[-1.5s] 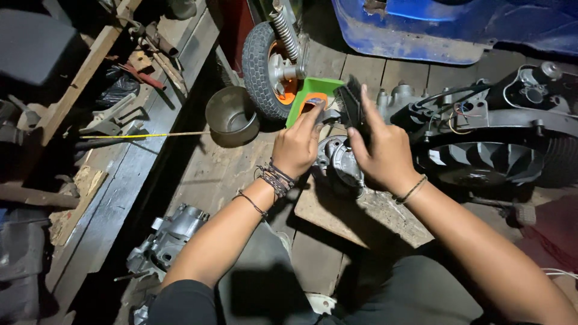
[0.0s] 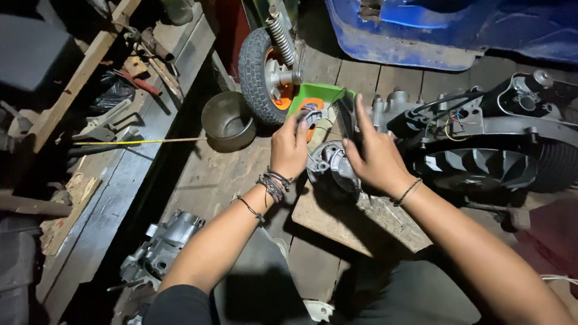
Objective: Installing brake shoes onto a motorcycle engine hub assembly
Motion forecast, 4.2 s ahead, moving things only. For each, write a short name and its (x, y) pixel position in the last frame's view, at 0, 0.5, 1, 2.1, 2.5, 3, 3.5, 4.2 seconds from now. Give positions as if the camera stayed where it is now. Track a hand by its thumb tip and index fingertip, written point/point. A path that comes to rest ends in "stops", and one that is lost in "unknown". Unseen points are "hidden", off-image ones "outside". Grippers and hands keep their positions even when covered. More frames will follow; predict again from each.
black wire brush: (348, 117) (342, 119) (347, 113) (347, 114) (340, 114) (333, 121) (349, 111) (347, 109)
curved silver brake shoe: (312, 118) (320, 126) (325, 130) (327, 128) (320, 121) (308, 115) (318, 118) (325, 119)
left hand: (301, 120)/(306, 110) (313, 127)/(318, 118) (320, 133)/(324, 122) (321, 127)/(325, 120) (312, 123)/(316, 114) (297, 116)/(301, 110) (312, 126)/(315, 110) (323, 130)/(326, 111)
right hand: (346, 149)/(356, 96) (340, 149)/(348, 101) (344, 142)/(355, 97) (345, 142)/(354, 98) (337, 138)/(346, 97) (335, 148)/(338, 109) (353, 137)/(353, 106) (351, 136)/(354, 102)

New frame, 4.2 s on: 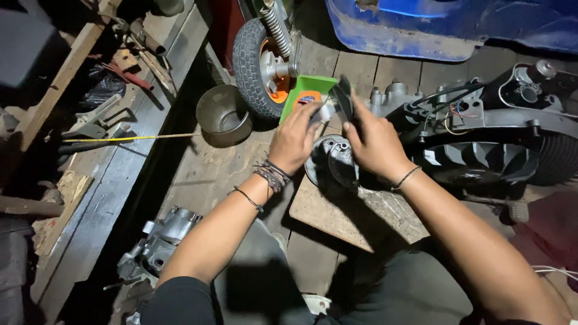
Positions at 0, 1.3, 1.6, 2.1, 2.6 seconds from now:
black wire brush: (343, 102) (342, 105) (346, 104) (345, 105) (366, 93)
curved silver brake shoe: (321, 113) (323, 116) (328, 125) (319, 111) (330, 120)
left hand: (318, 123)/(321, 104) (319, 128)/(323, 111) (323, 135)/(331, 117) (311, 123)/(315, 104) (319, 134)/(326, 114)
right hand: (347, 129)/(350, 95) (348, 133)/(348, 105) (349, 128)/(349, 101) (347, 130)/(348, 105) (366, 112)/(369, 84)

